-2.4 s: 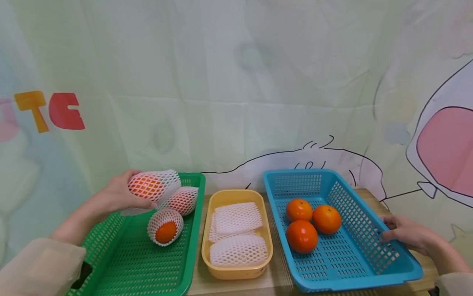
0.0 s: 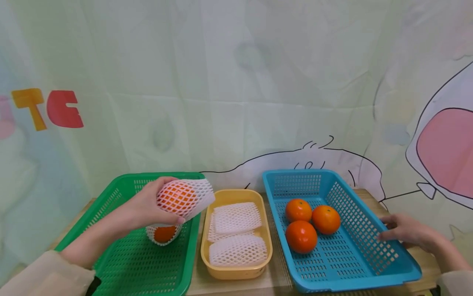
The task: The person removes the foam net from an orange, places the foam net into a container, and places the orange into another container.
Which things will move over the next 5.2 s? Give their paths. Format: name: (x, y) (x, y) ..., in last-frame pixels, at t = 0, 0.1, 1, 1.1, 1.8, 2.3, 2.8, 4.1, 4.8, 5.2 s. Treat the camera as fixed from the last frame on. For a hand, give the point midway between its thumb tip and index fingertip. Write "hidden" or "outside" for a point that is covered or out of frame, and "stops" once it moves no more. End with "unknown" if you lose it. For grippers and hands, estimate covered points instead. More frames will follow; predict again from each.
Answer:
large orange: (176, 198) (177, 198) (190, 202) (192, 202) (201, 204) (211, 205) (220, 206) (236, 200) (239, 198) (243, 196)
wide-mesh white foam net: (186, 198) (187, 198) (200, 201) (201, 201) (210, 204) (218, 205) (227, 206) (242, 202) stops
left hand: (176, 197) (177, 198) (187, 200) (188, 201) (198, 203) (207, 205) (217, 206) (228, 197) stops
right hand: (365, 229) (365, 226) (351, 206) (348, 204) (322, 199) (304, 194) (281, 194) (246, 195) (235, 198) (239, 196)

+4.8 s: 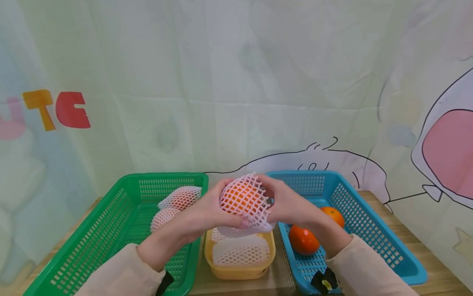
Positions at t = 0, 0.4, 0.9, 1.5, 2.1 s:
large orange: (242, 198) (246, 197) (252, 193) (261, 194) (284, 189)
wide-mesh white foam net: (246, 201) (245, 200) (248, 196) (250, 196) (238, 194)
left hand: (236, 198) (234, 195) (223, 195) (219, 193) (208, 187)
right hand: (238, 199) (243, 196) (249, 192) (257, 189) (277, 184)

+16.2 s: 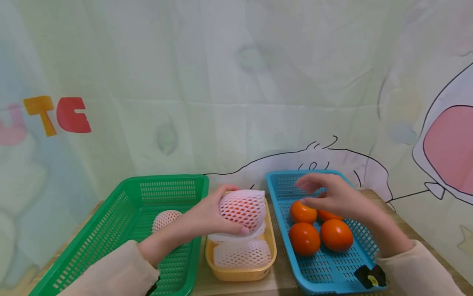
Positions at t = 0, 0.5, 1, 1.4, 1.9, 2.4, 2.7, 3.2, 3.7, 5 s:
small orange: (240, 212) (246, 213) (247, 210) (247, 204) (249, 205) (251, 202) (256, 199) (259, 198) (264, 197) (295, 179)
fine-mesh white foam net: (243, 211) (249, 212) (249, 209) (250, 202) (251, 203) (253, 200) (251, 197) (253, 195) (255, 196) (261, 188)
left hand: (236, 207) (241, 207) (242, 205) (242, 198) (243, 199) (244, 194) (240, 192) (243, 190) (244, 193) (238, 187)
right hand: (288, 195) (271, 200) (257, 201) (254, 198) (250, 201) (250, 199) (254, 193) (252, 194) (254, 195) (285, 175)

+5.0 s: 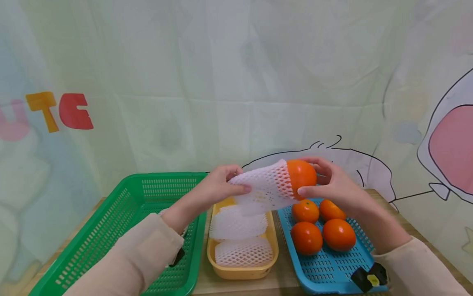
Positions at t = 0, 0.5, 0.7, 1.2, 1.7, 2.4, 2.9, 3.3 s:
small orange: (298, 178) (304, 193) (303, 196) (308, 207) (321, 214) (325, 228) stops
fine-mesh white foam net: (263, 187) (241, 175) (242, 177) (249, 207) (242, 202) (237, 201) stops
left hand: (240, 186) (222, 174) (223, 175) (230, 208) (228, 200) (221, 193) (209, 186) (189, 191)
right hand: (288, 174) (295, 188) (293, 192) (297, 203) (307, 212) (309, 218) (314, 210) (334, 206)

